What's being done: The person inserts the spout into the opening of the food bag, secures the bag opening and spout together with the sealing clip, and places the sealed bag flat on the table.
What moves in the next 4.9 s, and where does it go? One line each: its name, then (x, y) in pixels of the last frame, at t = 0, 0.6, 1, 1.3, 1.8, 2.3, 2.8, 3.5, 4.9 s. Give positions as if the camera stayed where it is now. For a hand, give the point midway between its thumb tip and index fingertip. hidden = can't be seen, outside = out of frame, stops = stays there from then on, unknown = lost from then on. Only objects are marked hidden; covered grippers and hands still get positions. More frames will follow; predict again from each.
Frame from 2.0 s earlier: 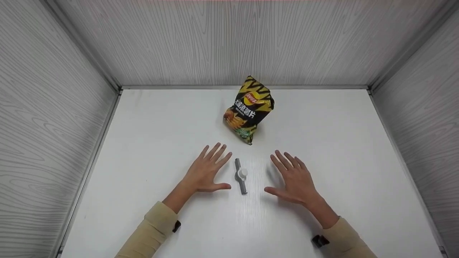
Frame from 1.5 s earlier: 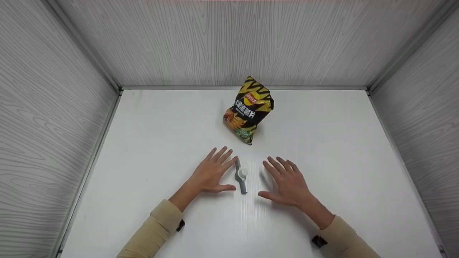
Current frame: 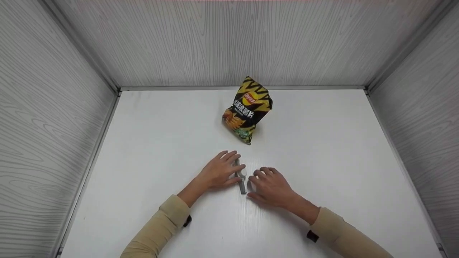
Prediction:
right hand: (246, 184) (246, 185) (245, 184) (246, 184) (248, 182) (250, 181) (250, 179) (254, 175) (257, 168)

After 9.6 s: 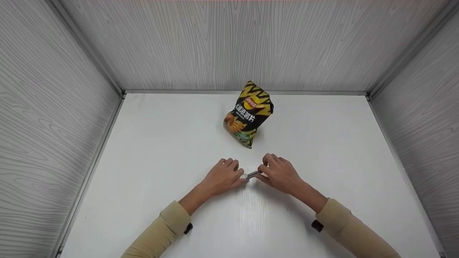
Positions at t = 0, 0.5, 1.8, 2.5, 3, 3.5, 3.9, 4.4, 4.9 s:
left hand: (239, 173) (240, 172) (237, 169) (235, 168) stops
right hand: (255, 170) (256, 169) (256, 177) (258, 178) (261, 179) (263, 180) stops

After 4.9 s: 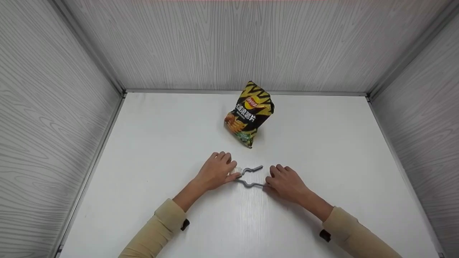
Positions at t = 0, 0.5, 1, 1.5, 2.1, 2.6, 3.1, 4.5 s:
right hand: (266, 181) (266, 181) (266, 181) (268, 169) (277, 145) (278, 131) (279, 120) (268, 95)

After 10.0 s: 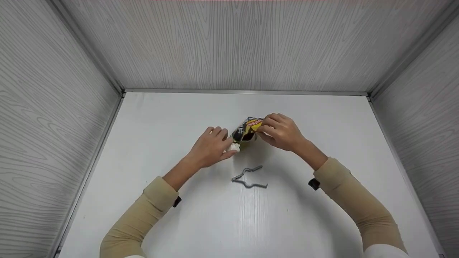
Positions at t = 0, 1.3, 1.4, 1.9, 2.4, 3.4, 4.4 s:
white capped spout: (235, 148) (241, 140) stops
left hand: (229, 143) (234, 136) stops

